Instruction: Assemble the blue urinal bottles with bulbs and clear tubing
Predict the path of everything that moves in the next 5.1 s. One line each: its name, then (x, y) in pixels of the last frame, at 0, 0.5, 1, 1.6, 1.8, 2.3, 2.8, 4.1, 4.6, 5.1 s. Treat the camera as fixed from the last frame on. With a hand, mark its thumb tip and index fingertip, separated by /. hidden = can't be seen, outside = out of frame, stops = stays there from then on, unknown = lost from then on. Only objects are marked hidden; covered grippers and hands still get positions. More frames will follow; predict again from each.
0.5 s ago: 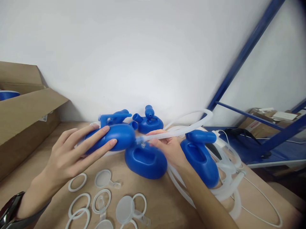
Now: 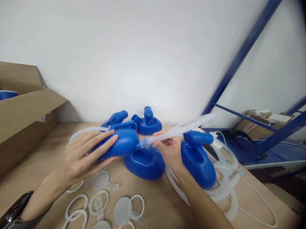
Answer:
blue bulb-shaped receiver: (116, 143) (124, 152) (124, 151) (116, 155) (133, 146) (144, 134) (191, 116) hidden (94, 109) (88, 111)
blue urinal bottle: (144, 163) (144, 163) (144, 163) (144, 163) (144, 167) (147, 155) (152, 126) hidden (91, 128) (89, 131)
clear corrugated tube: (184, 129) (188, 131) (184, 124) (139, 123) (154, 109) (160, 111) (67, 77) hidden (101, 145) (96, 155)
left hand: (113, 150)/(119, 137) (118, 160)/(122, 140) (118, 162)/(123, 138) (115, 151)/(117, 142) (134, 145)/(132, 136) (134, 134)/(134, 120) (104, 118)/(99, 100) (24, 104)/(2, 97) (77, 124)/(74, 112) (93, 124)/(82, 116)
right hand: (151, 141)/(152, 135) (158, 144)/(157, 145) (157, 137)/(159, 133) (145, 152)/(145, 148) (145, 155)/(142, 146) (149, 147)/(147, 140) (180, 130)/(179, 125) unknown

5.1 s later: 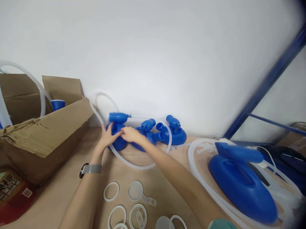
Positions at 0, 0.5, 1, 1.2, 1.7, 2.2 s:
clear corrugated tube: (127, 163) (133, 166) stops
blue bulb-shaped receiver: (148, 125) (149, 124) (153, 120) (163, 110) (212, 147) (213, 142)
white plastic ring: (117, 218) (117, 218) (117, 218) (117, 218) (117, 218) (118, 226)
left hand: (121, 131)/(112, 122) (121, 131)/(115, 124) (147, 147)/(144, 134) (146, 148)/(143, 135) (124, 227)/(147, 207) outside/(136, 227)
right hand: (121, 133)/(120, 132) (143, 129)/(147, 118) (148, 127)/(148, 116) (156, 118)/(161, 104) (234, 141)/(206, 137) (229, 140)/(219, 135)

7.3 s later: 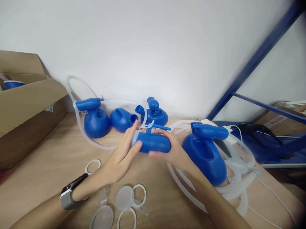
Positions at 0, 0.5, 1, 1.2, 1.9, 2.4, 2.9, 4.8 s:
blue bulb-shaped receiver: (153, 142) (152, 147) (151, 151) (149, 149) (143, 154) (143, 152) (142, 155) (148, 149)
clear lid with strap: (135, 138) (134, 143) hidden hidden hidden hidden (122, 153) (137, 149)
small white plastic ring: hidden hidden hidden hidden hidden hidden (117, 158) (131, 145)
left hand: (139, 143)/(138, 121) (143, 156)/(139, 124) (142, 157)/(143, 129) (139, 153)/(138, 126) (138, 139)/(147, 132) (134, 134)/(140, 137) (140, 145)/(136, 140) (127, 150)/(127, 150)
right hand: (146, 154)/(150, 133) (145, 160)/(149, 138) (149, 148)/(146, 143) (146, 148)/(146, 138) (134, 164)/(138, 137) (134, 162)/(138, 136) (135, 163)/(136, 137) (192, 133)/(197, 117)

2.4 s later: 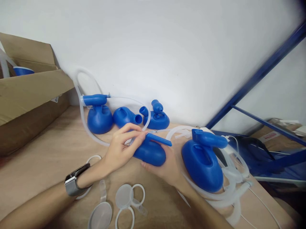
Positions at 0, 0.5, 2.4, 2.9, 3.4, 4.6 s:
clear lid with strap: hidden (129, 151) (139, 149) stops
small white plastic ring: hidden (124, 156) (134, 145) (122, 154) (125, 147) (129, 110)
left hand: (144, 134)/(148, 137) (150, 145)/(144, 140) (130, 149)/(129, 149) (118, 160)/(118, 154) (122, 152)/(130, 144) (131, 110)/(128, 104)
right hand: (140, 161)/(145, 136) (141, 162)/(143, 137) (193, 139)/(200, 124) (198, 148)/(205, 125) (198, 143)/(210, 121) (187, 151)/(182, 132)

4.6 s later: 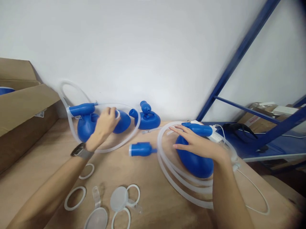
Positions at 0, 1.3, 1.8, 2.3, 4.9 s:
blue urinal bottle: (120, 122) (147, 140) (162, 147) (151, 144) (134, 160)
clear corrugated tube: (192, 188) (192, 188) (192, 188) (192, 188) (149, 132)
small white plastic ring: (116, 114) (104, 123) (84, 137) hidden hidden
left hand: (118, 114)/(115, 109) (123, 124)/(121, 110) (88, 110)/(117, 124) (97, 164)/(113, 141) (124, 139)/(125, 114)
right hand: (173, 144)/(169, 127) (167, 132)/(161, 118) unknown

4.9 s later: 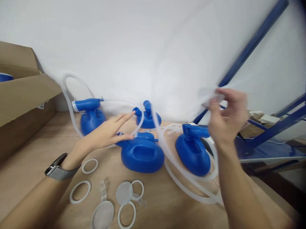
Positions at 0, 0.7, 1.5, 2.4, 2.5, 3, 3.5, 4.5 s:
clear corrugated tube: (160, 130) (56, 100) (79, 136) (147, 137) (151, 137) (149, 136) (147, 135) (138, 135)
left hand: (134, 135)/(135, 112) (118, 131)/(117, 121) (92, 128)/(93, 116) unknown
right hand: (196, 114)/(191, 105) (122, 125)/(114, 126) (135, 143)/(135, 130) (140, 151)/(139, 142) stops

